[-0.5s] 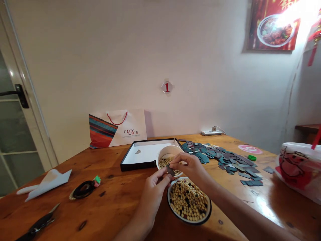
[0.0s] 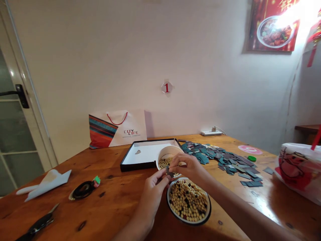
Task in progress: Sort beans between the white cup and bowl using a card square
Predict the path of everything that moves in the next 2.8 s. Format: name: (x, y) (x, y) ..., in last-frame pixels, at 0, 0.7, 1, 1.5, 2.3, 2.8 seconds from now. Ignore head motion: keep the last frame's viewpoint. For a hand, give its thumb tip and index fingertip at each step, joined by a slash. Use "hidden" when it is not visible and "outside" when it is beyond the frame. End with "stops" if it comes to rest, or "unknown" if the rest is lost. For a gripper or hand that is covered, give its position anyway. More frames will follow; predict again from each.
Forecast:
left hand: (172, 174)/(173, 165) (173, 175)/(174, 167) (173, 175)/(174, 167) (171, 173)/(173, 167) (170, 175)/(172, 170) (170, 176)/(172, 173)
right hand: (170, 169)/(172, 170) (171, 166)/(173, 167) (171, 166)/(173, 168) (182, 160)/(181, 157) (176, 159)/(174, 161) (171, 162)/(167, 163)

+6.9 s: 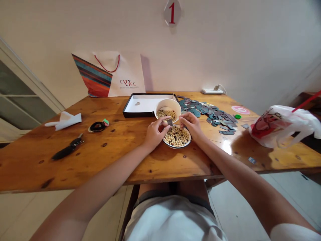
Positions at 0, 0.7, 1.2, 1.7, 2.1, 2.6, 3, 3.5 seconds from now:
right hand: (181, 118)/(181, 119) (179, 122)/(176, 120) (180, 121)/(178, 120) (171, 119)/(170, 118) (167, 120)/(165, 120) stops

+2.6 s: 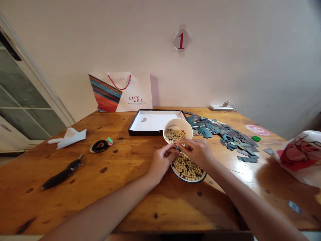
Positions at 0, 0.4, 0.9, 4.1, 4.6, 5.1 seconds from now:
left hand: (180, 151)/(181, 144) (179, 150)/(179, 143) (179, 151)/(180, 143) (174, 149)/(175, 145) stops

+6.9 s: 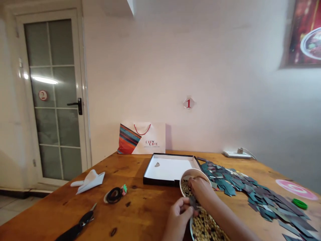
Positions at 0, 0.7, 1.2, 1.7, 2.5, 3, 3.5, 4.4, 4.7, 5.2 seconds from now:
small dark gray card square: (193, 202) (192, 203) (190, 199) (197, 207) (195, 204) (194, 201) (194, 202) hidden hidden (196, 204)
left hand: (194, 207)/(194, 204) (194, 211)/(195, 205) (194, 205)/(192, 197) (202, 215)/(204, 208) (199, 210)/(199, 200) (199, 210)/(199, 198) (200, 209)/(199, 200) stops
right hand: (194, 184)/(191, 187) (203, 182)/(201, 187) (211, 190)/(210, 198) (198, 201)/(198, 207) (199, 198)/(199, 204) (198, 202)/(199, 207) (199, 204)/(199, 208) (199, 202)/(199, 206) stops

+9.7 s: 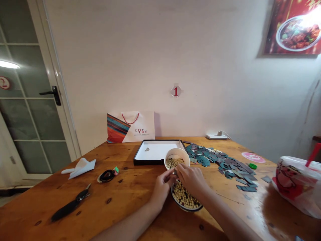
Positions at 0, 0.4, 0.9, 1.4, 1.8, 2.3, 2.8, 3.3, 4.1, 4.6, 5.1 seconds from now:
left hand: (178, 176)/(178, 168) (176, 174)/(176, 168) (176, 175)/(178, 169) (175, 174)/(176, 170) (175, 173)/(176, 170) (174, 173)/(175, 170) (174, 174)/(175, 169) (175, 173)/(175, 169) (177, 175)/(178, 171) (177, 176)/(177, 175) (177, 176)/(177, 176)
right hand: (178, 171)/(179, 173) (177, 171)/(179, 174) (177, 171)/(179, 174) (178, 170)/(180, 174) (184, 164)/(186, 171) (180, 167)/(177, 166) (178, 172)/(176, 175) (179, 172)/(174, 173) (177, 172)/(176, 172) (177, 173)/(175, 174) (178, 172)/(177, 174)

